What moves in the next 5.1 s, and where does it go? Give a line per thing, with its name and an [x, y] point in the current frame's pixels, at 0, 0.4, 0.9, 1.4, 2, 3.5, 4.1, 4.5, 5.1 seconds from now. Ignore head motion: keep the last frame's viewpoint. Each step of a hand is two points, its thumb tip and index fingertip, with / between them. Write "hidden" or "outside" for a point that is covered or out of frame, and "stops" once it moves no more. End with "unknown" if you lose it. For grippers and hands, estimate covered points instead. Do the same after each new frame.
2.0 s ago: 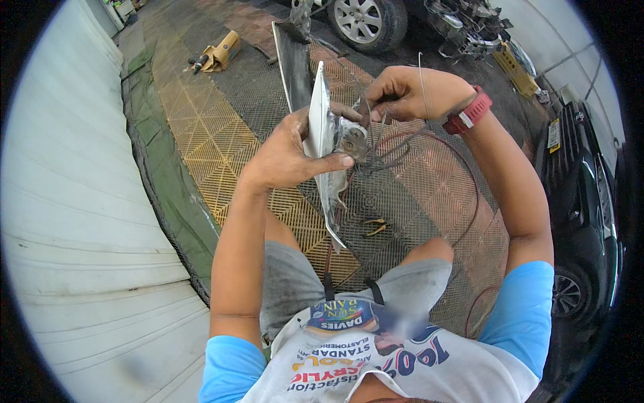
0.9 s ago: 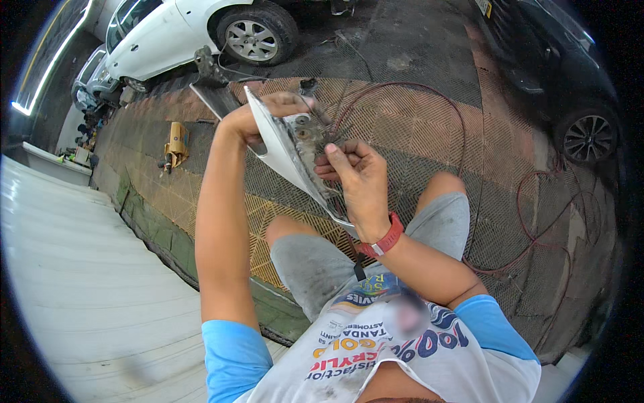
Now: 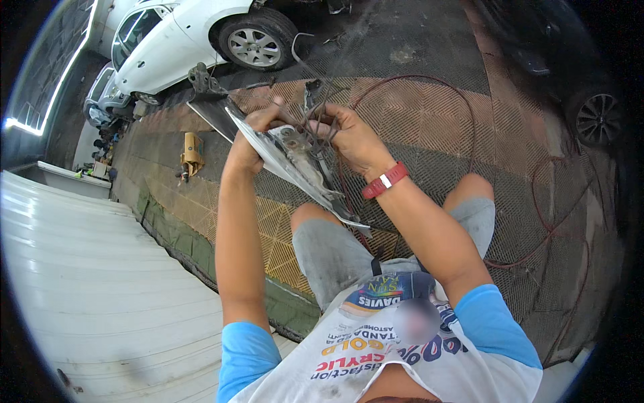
white car fender panel: [282, 153] [269, 158] [266, 154] [264, 148] [257, 156] [228, 164] [235, 166] [241, 157] [235, 158]
long bent metal wire: [320, 121] [313, 121] [307, 135] [310, 133] [303, 141] [264, 150] [296, 167] [297, 158] [288, 160]
left hand: [258, 103]/[284, 117] [293, 162]/[246, 131] [293, 163]/[254, 127] [297, 160]/[249, 126] [283, 164]/[235, 153] [270, 190]/[261, 186] [281, 193]/[268, 191] [290, 192]/[279, 186] [280, 192]/[272, 189]
right hand: [309, 127]/[302, 121] [299, 134]/[296, 134] [298, 144]/[295, 145] [300, 142]/[297, 145] [291, 142]/[287, 147] [268, 158]/[260, 152] [291, 167]/[286, 162] [296, 156]/[292, 154] [283, 155]/[286, 157]

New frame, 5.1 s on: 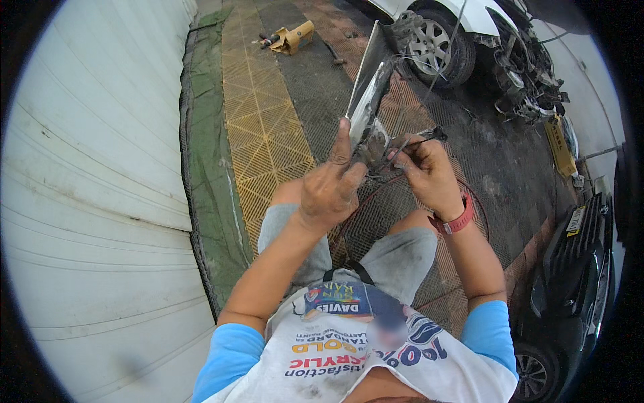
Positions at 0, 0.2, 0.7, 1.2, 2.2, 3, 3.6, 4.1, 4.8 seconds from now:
white car fender panel: [367, 106] [369, 105] [366, 110] [370, 118] [371, 118] [371, 120] [365, 115] stops
long bent metal wire: [392, 161] [393, 170] [393, 175] [415, 167] [412, 167] [407, 184] [404, 181] [396, 176] [396, 176]
left hand: [356, 169]/[361, 165] [358, 167]/[359, 164] [360, 170]/[356, 163] [379, 174]/[376, 152] [368, 177]/[372, 163] [363, 181]/[377, 177] [366, 170]/[364, 171] [368, 166]/[362, 167] [372, 175]/[371, 170]
right hand: [395, 154]/[392, 157] [392, 161]/[389, 158] [391, 164]/[390, 162] [416, 165]/[419, 157] [402, 169]/[398, 160] [401, 169]/[404, 170] [394, 171]/[393, 163] [395, 163]/[391, 168] [400, 160]/[392, 159]

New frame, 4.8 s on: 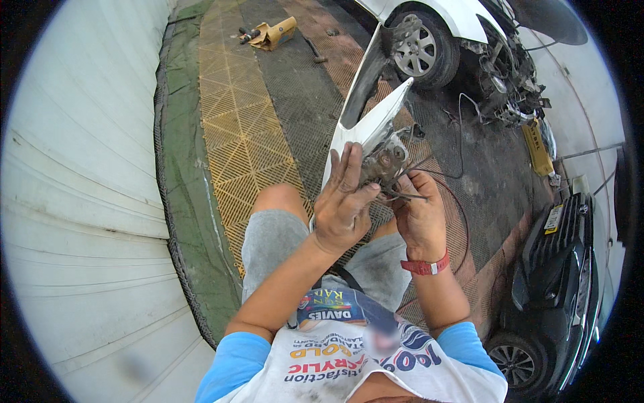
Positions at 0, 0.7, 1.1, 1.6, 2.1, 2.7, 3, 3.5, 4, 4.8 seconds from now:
white car fender panel: [362, 126] [360, 126] [357, 126] [360, 109] [387, 122] [393, 126] [395, 114] [384, 113] [359, 118] [361, 114]
long bent metal wire: [394, 188] [392, 186] [388, 183] [363, 161] [343, 159] [325, 156] [334, 154] [342, 157] [332, 143] [352, 149]
left hand: [370, 188]/[372, 184] [368, 191]/[371, 188] [360, 188]/[360, 183] [342, 155]/[341, 150] [337, 157]/[323, 150] [309, 158]/[303, 152] [323, 158]/[309, 155] [318, 157]/[318, 156] [303, 150]/[306, 147] [321, 153]/[327, 146]
right hand: [399, 172]/[390, 171] [401, 158]/[389, 166] [389, 160]/[376, 160] [371, 143]/[365, 149] [352, 139]/[343, 151] [355, 138]/[347, 146] [358, 133]/[350, 137] [375, 134]/[368, 132] [380, 136]/[381, 128] [376, 139]/[380, 128]

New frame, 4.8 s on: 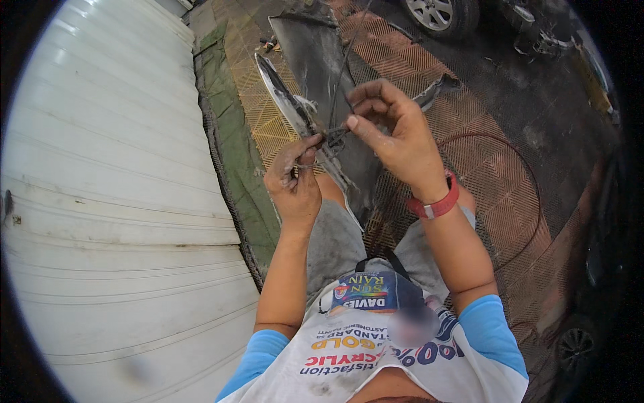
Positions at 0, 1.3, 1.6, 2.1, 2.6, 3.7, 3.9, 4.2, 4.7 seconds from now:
long bent metal wire: [334, 136] [366, 147] [366, 142] [356, 142] [352, 129] [351, 130] [347, 132] [335, 129] [320, 117]
left hand: [309, 148]/[313, 140] [327, 154]/[329, 143] [322, 152]/[323, 145] [298, 161]/[302, 158] [303, 152]/[310, 144] [301, 149]/[303, 139] [295, 155]/[296, 138] [269, 150]/[275, 158] [254, 152]/[286, 147]
right hand: [349, 119]/[353, 105] [431, 120]/[434, 112] [419, 104]/[416, 97] [389, 107]/[384, 92] [393, 85]/[378, 78] [387, 98]/[378, 73] [381, 92]/[370, 80] [381, 124]/[380, 111] [297, 235]/[291, 222]

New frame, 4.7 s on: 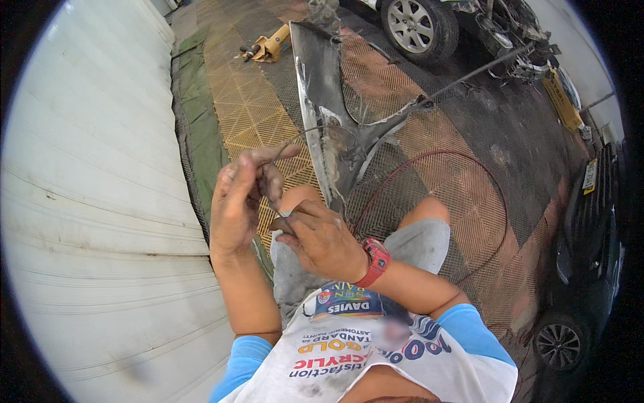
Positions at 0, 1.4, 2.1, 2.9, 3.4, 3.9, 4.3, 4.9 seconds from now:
white car fender panel: [330, 116] [345, 117] [318, 106] [327, 108] [324, 104] [323, 103] [321, 111] [315, 113]
long bent metal wire: [322, 129] [386, 162] [361, 134] [374, 133] [369, 132] [359, 135] [354, 147] [345, 151]
left hand: [263, 157]/[288, 155] [353, 169]/[347, 145] [341, 161]/[327, 130] [342, 166]/[332, 136] [342, 167]/[331, 138] [339, 171]/[327, 142] [335, 172]/[322, 144] [334, 170]/[314, 141]
right hand: [289, 245]/[283, 231] [387, 194]/[405, 168] [376, 135]/[361, 119] [371, 132]/[364, 136] [361, 139]/[348, 130] [350, 137]/[362, 146] [353, 143]/[353, 160] [344, 137]/[346, 145]

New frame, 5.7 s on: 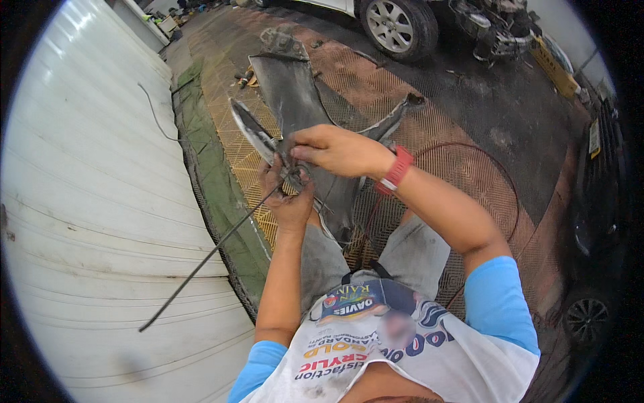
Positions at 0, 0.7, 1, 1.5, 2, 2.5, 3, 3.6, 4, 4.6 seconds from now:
long bent metal wire: [290, 173] [285, 160] [278, 164] [286, 169] [288, 160] [285, 172] [291, 170] [289, 174] [289, 169] [294, 168]
left hand: [303, 174]/[276, 155] [251, 141]/[247, 154] [255, 136]/[248, 149] [258, 135]/[250, 150] [275, 172]/[269, 170] [285, 178]/[284, 181] [290, 185]/[292, 186] [288, 185]/[285, 181] [291, 197]/[291, 188] [273, 180]/[283, 175]
right hand: [293, 153]/[294, 153] [304, 142]/[297, 142] [303, 144]/[298, 145] [296, 155]/[293, 151] [294, 144]/[299, 143] [308, 151]/[304, 148] [310, 159]/[306, 165] [301, 167]/[293, 160] [331, 166]/[327, 153] [329, 152]/[336, 145]

